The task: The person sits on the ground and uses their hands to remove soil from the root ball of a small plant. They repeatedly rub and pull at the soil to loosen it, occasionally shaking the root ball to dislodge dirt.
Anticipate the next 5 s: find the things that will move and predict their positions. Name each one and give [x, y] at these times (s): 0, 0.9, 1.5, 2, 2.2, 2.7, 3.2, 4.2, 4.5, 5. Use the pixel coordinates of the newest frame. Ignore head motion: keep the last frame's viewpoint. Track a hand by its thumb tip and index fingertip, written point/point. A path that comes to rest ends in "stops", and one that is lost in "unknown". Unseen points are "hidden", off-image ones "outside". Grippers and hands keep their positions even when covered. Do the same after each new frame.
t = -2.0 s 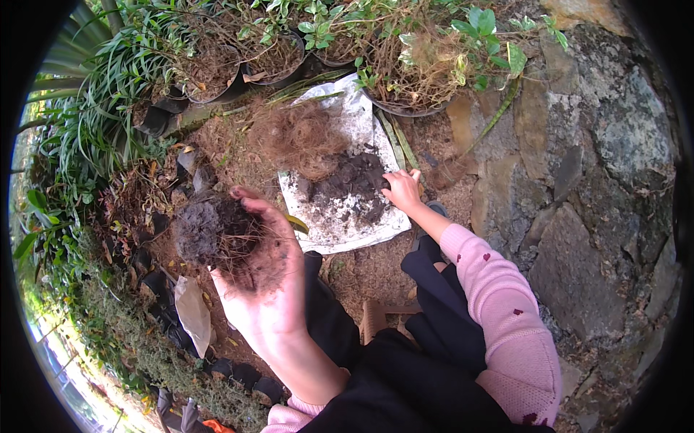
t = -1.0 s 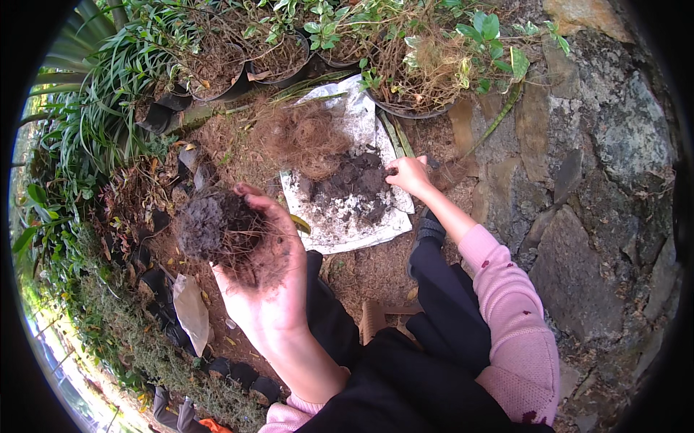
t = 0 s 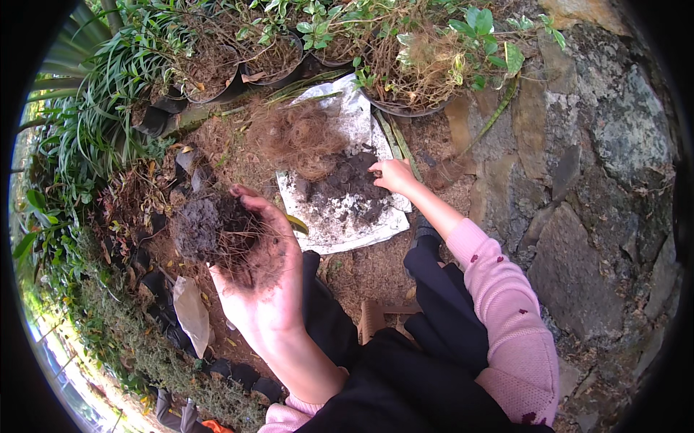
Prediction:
right hand: [377, 182]/[375, 171] [375, 202]/[372, 191] [385, 184]/[384, 179] [381, 197]/[378, 193] [379, 183]/[376, 171] [381, 193]/[378, 178] [383, 183]/[379, 178] [385, 194]/[383, 187] [381, 195]/[369, 178] [378, 189]/[374, 182]

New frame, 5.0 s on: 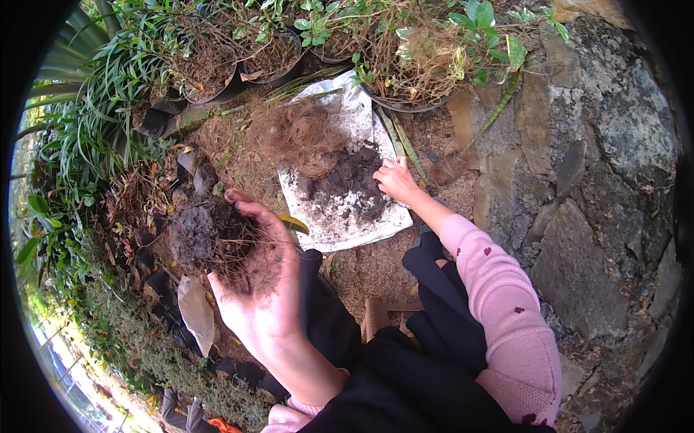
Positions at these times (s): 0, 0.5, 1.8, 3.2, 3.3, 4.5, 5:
right hand: [381, 186]/[377, 179] [386, 193]/[377, 181] [386, 188]/[387, 178] [381, 202]/[375, 186] [383, 203]/[377, 189] [383, 185]/[379, 185] [380, 189]/[379, 183]

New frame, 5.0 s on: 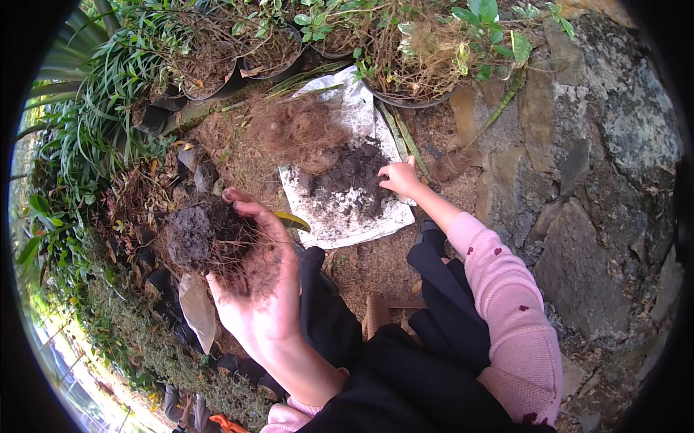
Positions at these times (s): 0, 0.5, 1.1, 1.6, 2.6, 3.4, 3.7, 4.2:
snake plant with soil root ball: [209, 235] [210, 236] [207, 236] [226, 208] [397, 194] [377, 191] [379, 182] [400, 195]
small clump of dark soil: hidden hidden [386, 176] [397, 149] [499, 192] [483, 192] [468, 201] hidden
left hand: [205, 242]/[219, 198] [205, 244]/[219, 200] [205, 245]/[219, 199] [212, 217]/[221, 182] [333, 173]/[389, 135] [325, 161]/[377, 135] [306, 147]/[380, 130] [354, 178]/[386, 138]
right hand: [382, 186]/[381, 180] [387, 184]/[387, 176] [386, 189]/[386, 178] [385, 162]/[383, 146] [488, 207]/[492, 170] [483, 202]/[491, 170] [470, 209]/[482, 183] [413, 219]/[439, 169]

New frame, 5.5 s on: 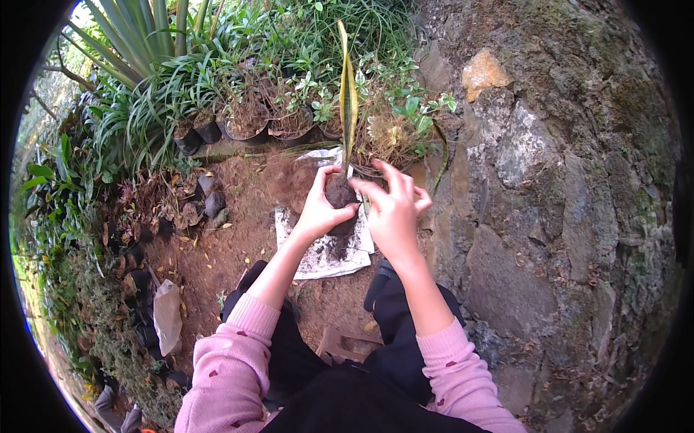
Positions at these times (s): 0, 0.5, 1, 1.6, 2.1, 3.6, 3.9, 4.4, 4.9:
snake plant with soil root ball: [342, 188] [342, 190] [334, 196] [328, 194] [334, 202] [345, 197] [348, 195] [347, 195] [329, 192]
left hand: [354, 206]/[338, 169] [357, 212]/[339, 169] [336, 195]/[329, 164] [307, 173]/[332, 165] [321, 182]/[337, 170] [330, 177]/[331, 156] [336, 176]/[337, 155] [326, 173]/[337, 158] [302, 165]/[324, 164]
right hand: [376, 203]/[353, 183] [376, 211]/[350, 193] [383, 206]/[360, 180] [368, 215]/[346, 195] [370, 215]/[345, 194] [351, 212]/[391, 164] [353, 205]/[392, 159] [356, 201]/[387, 153] [369, 224]/[342, 201]

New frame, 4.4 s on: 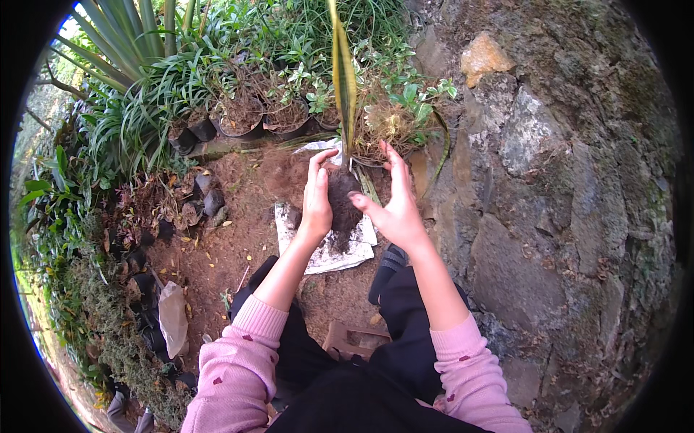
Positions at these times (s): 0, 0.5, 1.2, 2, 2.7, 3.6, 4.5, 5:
snake plant with soil root ball: [344, 191] [325, 188] [323, 190] [332, 201] [332, 206] [332, 206] [324, 198] [316, 191]
left hand: [321, 169]/[332, 151] [295, 161]/[319, 158] [292, 160]/[331, 163] [308, 175]/[335, 176] [309, 177]/[336, 177] [312, 176]/[337, 175] [308, 174]/[330, 169] [295, 163]/[322, 159]
right hand: [353, 196]/[384, 144] [367, 220]/[338, 197] [370, 217]/[348, 196] [370, 214]/[343, 194] [367, 215]/[345, 191] [367, 219]/[347, 190] [364, 214]/[340, 196] [361, 218]/[332, 196]

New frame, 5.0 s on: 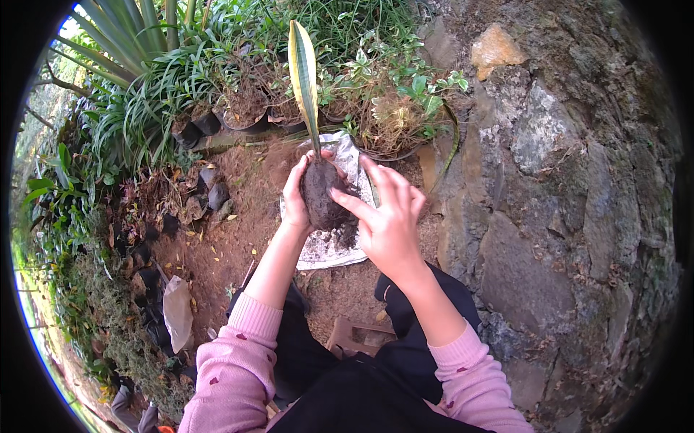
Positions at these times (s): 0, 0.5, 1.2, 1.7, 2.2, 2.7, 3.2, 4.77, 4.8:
snake plant with soil root ball: [322, 187] [307, 182] [301, 183] [308, 184] [310, 182] [322, 190] [323, 181] [291, 161] [290, 161]
left hand: [301, 158]/[329, 154] [283, 159]/[313, 153] [283, 160]/[307, 154] [286, 161]/[312, 154] [289, 159]/[317, 152] [301, 156]/[334, 156] [295, 157]/[326, 154] [258, 147]/[284, 139] [258, 148]/[284, 140]
right hand: [369, 215]/[339, 193] [347, 224]/[319, 205] [352, 223]/[322, 196] [344, 220]/[322, 197] [350, 217]/[326, 189] [370, 216]/[342, 193] [355, 220]/[334, 199] [380, 225]/[372, 219] [379, 224]/[372, 220]

